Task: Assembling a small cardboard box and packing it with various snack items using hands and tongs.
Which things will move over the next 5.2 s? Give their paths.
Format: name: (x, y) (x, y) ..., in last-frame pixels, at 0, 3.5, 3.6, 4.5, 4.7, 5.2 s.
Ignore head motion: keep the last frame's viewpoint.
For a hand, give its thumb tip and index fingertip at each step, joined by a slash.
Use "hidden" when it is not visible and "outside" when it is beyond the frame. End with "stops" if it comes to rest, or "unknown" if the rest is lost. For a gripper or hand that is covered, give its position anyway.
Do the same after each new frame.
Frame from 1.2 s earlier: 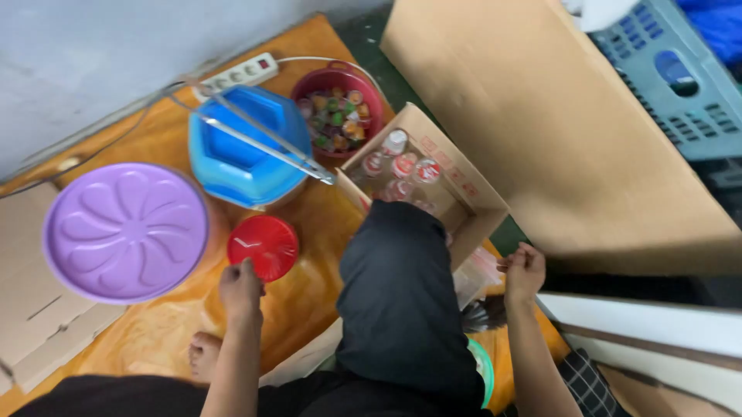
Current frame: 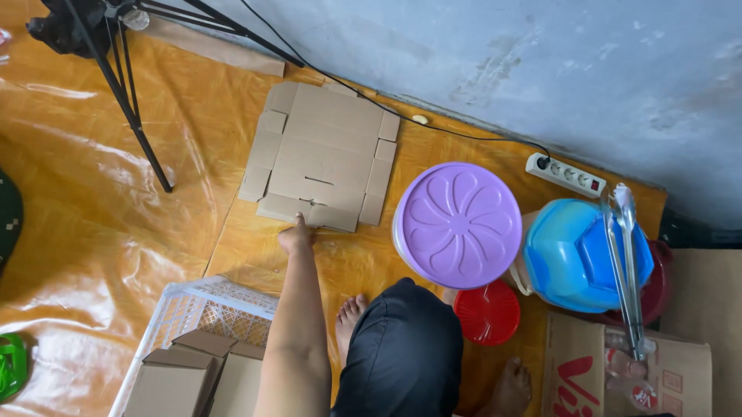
small brown folding cardboard box: (321, 156) (220, 179) (217, 189) (448, 187) (509, 213) outside
left hand: (302, 250)/(299, 215) (190, 204)/(192, 216) (172, 208)/(172, 222) (373, 301)/(372, 290) (416, 250)/(436, 250) outside
right hand: (523, 404)/(535, 392) (611, 388)/(616, 383) (703, 408)/(681, 404) outside outside outside

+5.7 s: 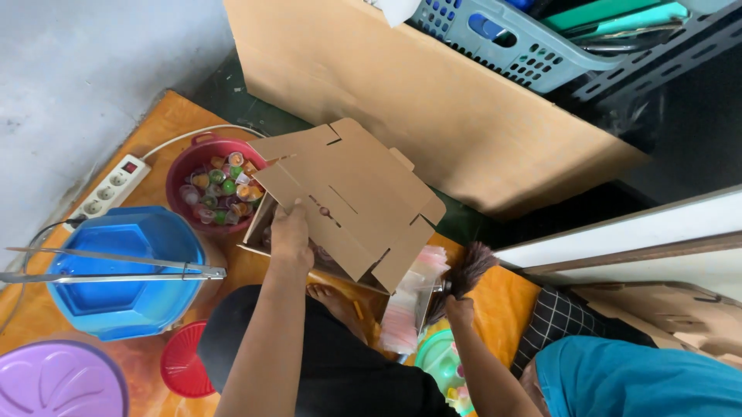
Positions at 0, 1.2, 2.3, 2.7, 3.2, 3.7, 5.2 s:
small brown folding cardboard box: (348, 197) (355, 194) (345, 192) (350, 190) (359, 189) (405, 140) (345, 192)
dark feather duster: (461, 280) (469, 241) (371, 193) (408, 187) (439, 160) (575, 100) (304, 224)
left hand: (299, 199)/(295, 198) (320, 208)/(307, 197) (309, 226)/(290, 209) (323, 217)/(316, 212) (333, 218)/(335, 215) (322, 205)/(324, 197) (298, 226)/(289, 214)
right hand: (449, 297)/(461, 302) (464, 275)/(474, 263) (417, 245)/(413, 228) (431, 239)/(427, 223) (460, 230)/(463, 210) (537, 215)/(558, 187) (399, 257)/(392, 238)

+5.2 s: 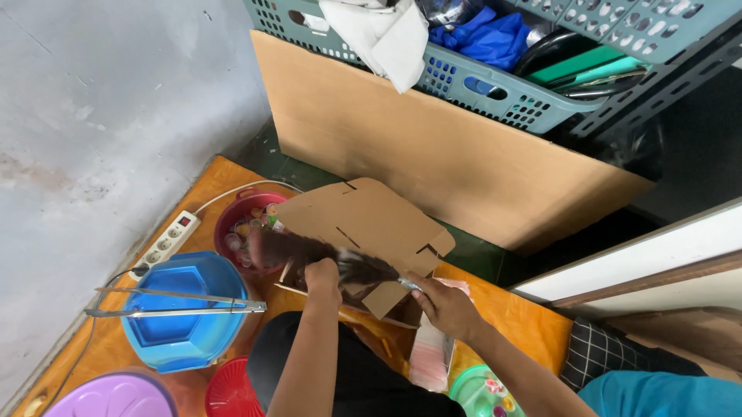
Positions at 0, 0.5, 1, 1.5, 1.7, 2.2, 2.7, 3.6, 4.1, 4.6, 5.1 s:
small brown folding cardboard box: (365, 229) (367, 242) (363, 234) (349, 221) (332, 222) (290, 199) (117, 376) outside outside outside outside
dark feather duster: (330, 258) (386, 231) (458, 221) (489, 305) (486, 294) (460, 366) hidden hidden hidden hidden hidden
left hand: (325, 262)/(316, 252) (327, 260)/(317, 255) (330, 249)/(321, 241) (322, 235)/(315, 219) (312, 232)/(305, 214) (132, 234)/(207, 191) outside outside outside outside outside
right hand: (418, 286)/(410, 269) (429, 280)/(425, 266) (474, 271)/(479, 264) (470, 342)/(480, 345) (463, 325)/(487, 317) (403, 205)/(405, 189) (241, 260)/(238, 257) (135, 302)/(117, 294) (84, 328)/(105, 304) (113, 297)/(125, 286) (77, 336)/(83, 336)

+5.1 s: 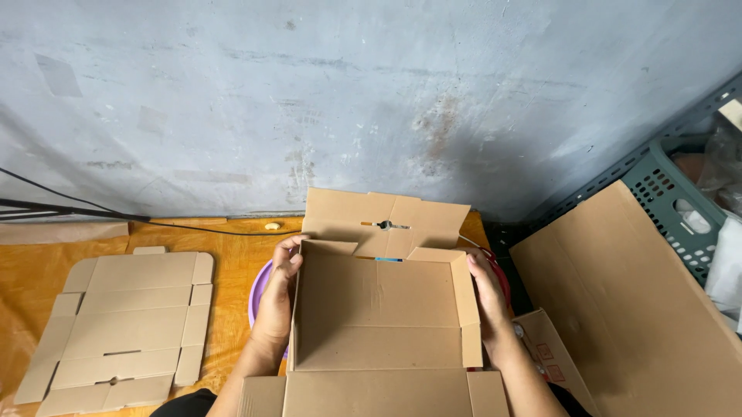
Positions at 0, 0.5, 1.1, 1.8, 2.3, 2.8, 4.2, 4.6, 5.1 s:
small brown folding cardboard box: (380, 307) (376, 324) (374, 334) (378, 347) (378, 374) (350, 208) (384, 259) (382, 253) (378, 268)
left hand: (300, 257)/(307, 237) (292, 253)/(300, 236) (298, 256)/(308, 236) (329, 282)/(330, 262) (362, 311)/(359, 299) (284, 249)/(278, 236) (301, 243)/(317, 247) (293, 243)/(291, 236) (292, 237)/(300, 246)
right hand: (466, 251)/(451, 250) (466, 248)/(462, 239) (468, 259)/(442, 261) (445, 283)/(440, 275) (423, 299)/(413, 290) (498, 271)/(507, 259) (481, 254)/(455, 255) (479, 253)/(465, 253) (472, 266)/(465, 251)

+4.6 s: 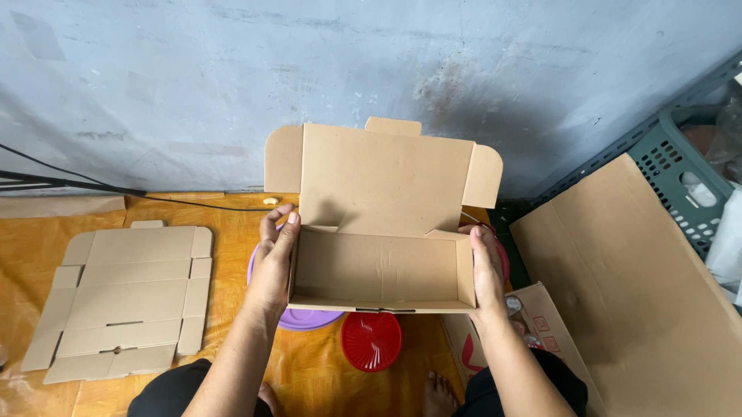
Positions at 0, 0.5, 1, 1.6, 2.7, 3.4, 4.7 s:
small brown folding cardboard box: (383, 226) (378, 241) (375, 239) (384, 234) (384, 259) (375, 259) (362, 237)
left hand: (291, 215)/(289, 209) (291, 209)/(299, 219) (233, 217)/(299, 221) (293, 220)/(310, 219) (296, 220)/(309, 220) (296, 227)/(301, 216) (277, 218)/(291, 204)
right hand: (482, 226)/(467, 227) (474, 240)/(467, 225) (464, 236)/(473, 222) (476, 236)/(472, 231) (479, 230)/(462, 230) (456, 231)/(450, 222) (436, 245)/(439, 205)

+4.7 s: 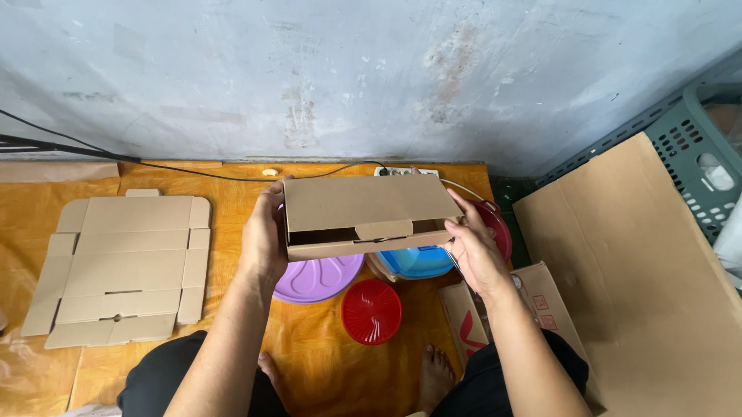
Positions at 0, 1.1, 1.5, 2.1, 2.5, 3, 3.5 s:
small brown folding cardboard box: (369, 215) (401, 210) (375, 186) (409, 199) (428, 206) stops
metal tongs: (421, 186) (421, 186) (443, 234) (538, 196) (552, 196) (517, 178) (337, 238)
left hand: (279, 192)/(293, 178) (321, 207)/(323, 180) (300, 196)/(297, 173) (346, 200)/(343, 176) (374, 206)/(370, 181) (342, 189)/(337, 185) (256, 177)/(264, 169)
right hand: (445, 225)/(450, 184) (480, 214)/(482, 185) (443, 261)/(468, 235) (525, 243)/(535, 237) (542, 247)/(545, 241) (512, 247)/(520, 229) (355, 283)/(366, 260)

